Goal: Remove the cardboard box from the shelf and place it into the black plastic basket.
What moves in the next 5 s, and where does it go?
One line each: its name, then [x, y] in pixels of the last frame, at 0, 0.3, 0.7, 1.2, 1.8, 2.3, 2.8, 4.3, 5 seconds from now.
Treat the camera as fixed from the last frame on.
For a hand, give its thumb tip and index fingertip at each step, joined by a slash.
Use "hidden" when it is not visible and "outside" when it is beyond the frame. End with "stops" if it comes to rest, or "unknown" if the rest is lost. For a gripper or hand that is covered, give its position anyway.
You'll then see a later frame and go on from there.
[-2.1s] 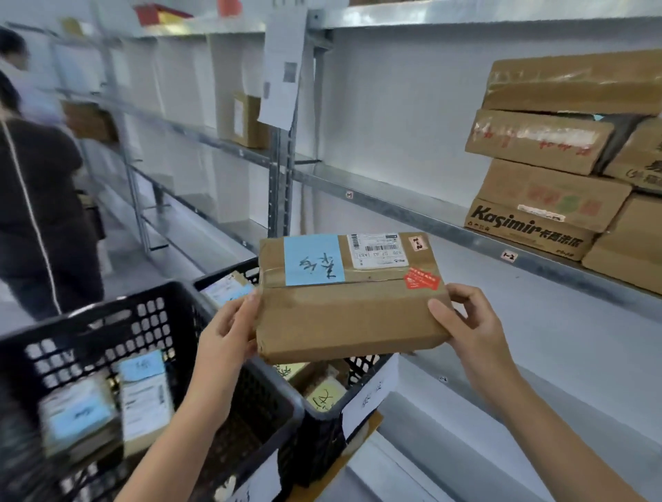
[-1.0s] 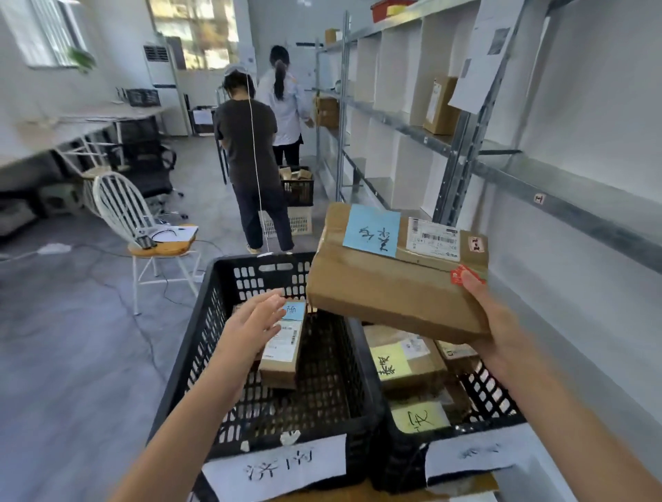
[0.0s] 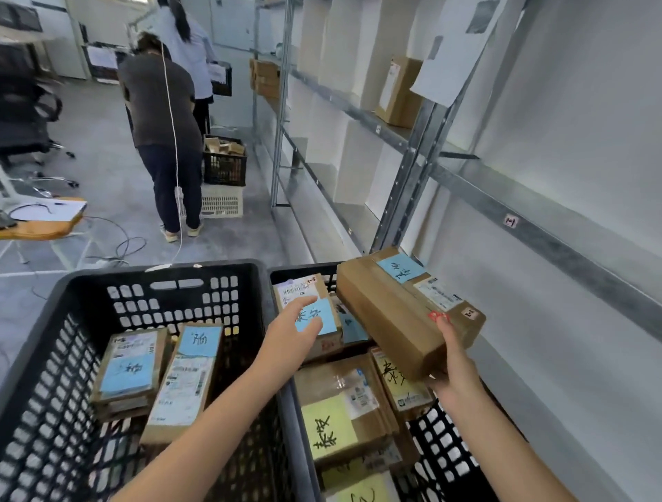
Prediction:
wide cardboard box with blue note and red sticker: [408, 311] [380, 315] stops
left hand: [317, 316]/[317, 295] [326, 325]/[324, 300] [329, 326]/[324, 297] [350, 332]/[349, 306] outside unknown
right hand: [432, 318]/[432, 336] [386, 330]/[387, 349] [383, 335]/[391, 356] [430, 354]/[440, 337] outside unknown

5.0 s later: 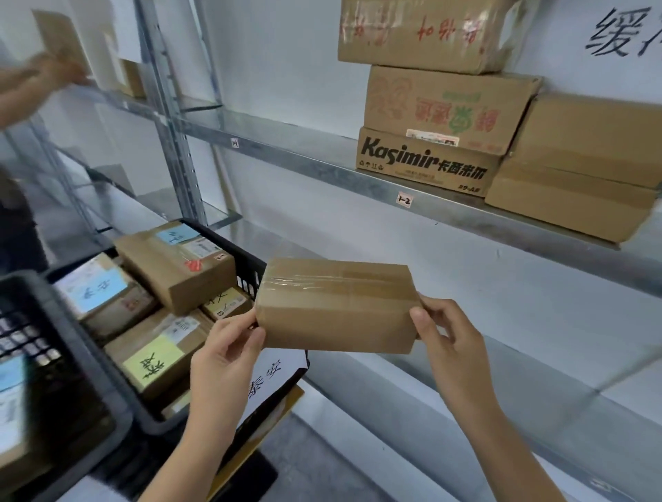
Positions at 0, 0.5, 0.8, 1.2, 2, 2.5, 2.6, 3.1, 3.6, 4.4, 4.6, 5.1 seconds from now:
cardboard box with green note: [337, 305] [353, 313] [361, 325] [335, 323] [30, 358] outside outside [26, 382] [42, 381] [24, 377] stops
left hand: [259, 333]/[263, 310] [259, 327]/[268, 345] [266, 326]/[280, 338] [242, 322]/[256, 334] outside outside outside outside outside outside outside [165, 191]/[161, 160]
right hand: [417, 311]/[412, 306] [422, 335]/[432, 322] [426, 359]/[445, 353] [428, 327]/[418, 346] [77, 315]/[112, 311] outside outside [4, 391]/[57, 395] [34, 391]/[57, 401] outside/[14, 337] outside/[4, 275] [193, 182]/[202, 146]

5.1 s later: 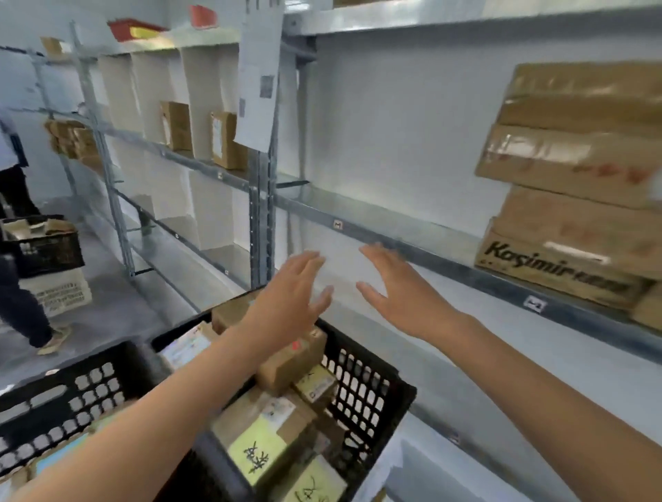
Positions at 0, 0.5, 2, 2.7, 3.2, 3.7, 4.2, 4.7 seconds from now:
long narrow cardboard box with blue note: [584, 96] [584, 96] [366, 233] [184, 377] [39, 462] outside outside outside
left hand: [330, 285]/[321, 254] [534, 191]/[521, 153] [279, 238]/[292, 234] [40, 436]/[38, 434] outside outside outside outside
right hand: [359, 280]/[362, 245] [627, 221]/[647, 174] [460, 224]/[460, 197] [257, 339]/[263, 312] [151, 392]/[161, 387] [131, 383]/[136, 384] [134, 445]/[153, 431] outside/[178, 494]

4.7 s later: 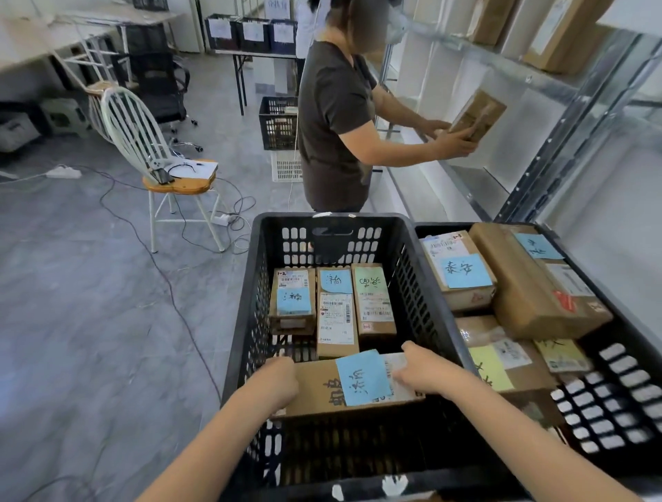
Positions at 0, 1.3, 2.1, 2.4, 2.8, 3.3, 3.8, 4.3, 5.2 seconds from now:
cardboard box with red lettering and yellow note: hidden hidden hidden hidden hidden hidden outside outside [475, 296]
left hand: [284, 378]/[288, 382] [444, 242]/[444, 221] unknown
right hand: [396, 369]/[401, 355] [497, 253]/[496, 225] unknown

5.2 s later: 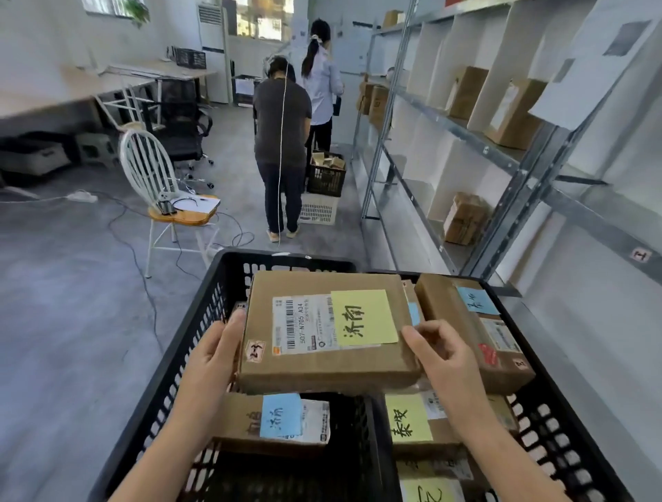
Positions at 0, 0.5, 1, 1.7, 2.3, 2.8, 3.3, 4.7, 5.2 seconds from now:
cardboard box with red lettering and yellow note: [327, 331] [298, 353] [251, 443] [244, 468] [252, 445] stops
left hand: [240, 319]/[255, 332] [217, 342]/[222, 331] [197, 321]/[206, 315] [211, 334]/[213, 323] [276, 322]/[283, 302] [499, 286]/[502, 240] outside outside outside
right hand: [405, 334]/[403, 337] [331, 328]/[347, 324] [267, 414]/[283, 411] [255, 448]/[276, 431] [310, 338]/[322, 318] [527, 291]/[554, 251] outside unknown

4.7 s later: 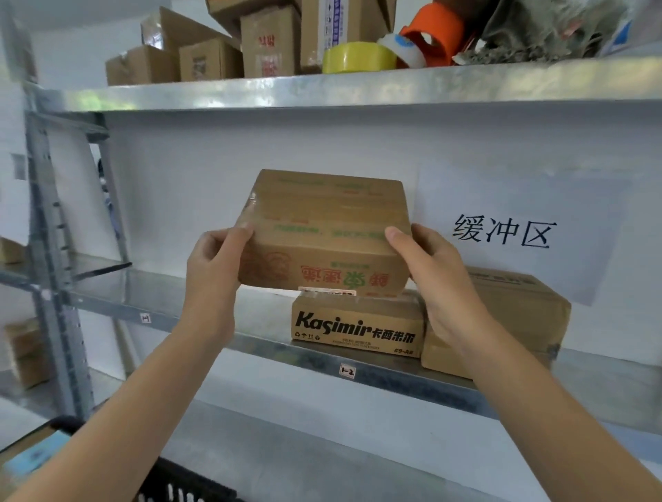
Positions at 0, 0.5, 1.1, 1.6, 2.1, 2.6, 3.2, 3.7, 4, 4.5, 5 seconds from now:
cardboard box with red and green print and blue note: [324, 233] [257, 291] [62, 379] outside outside hidden hidden hidden hidden hidden hidden
left hand: [245, 224]/[245, 236] [166, 292]/[170, 277] outside outside unknown
right hand: [388, 228]/[396, 218] [297, 311]/[319, 277] [205, 307]/[185, 327] outside/[16, 466] outside outside outside outside outside [51, 451]/[75, 382] [384, 315]/[392, 272]

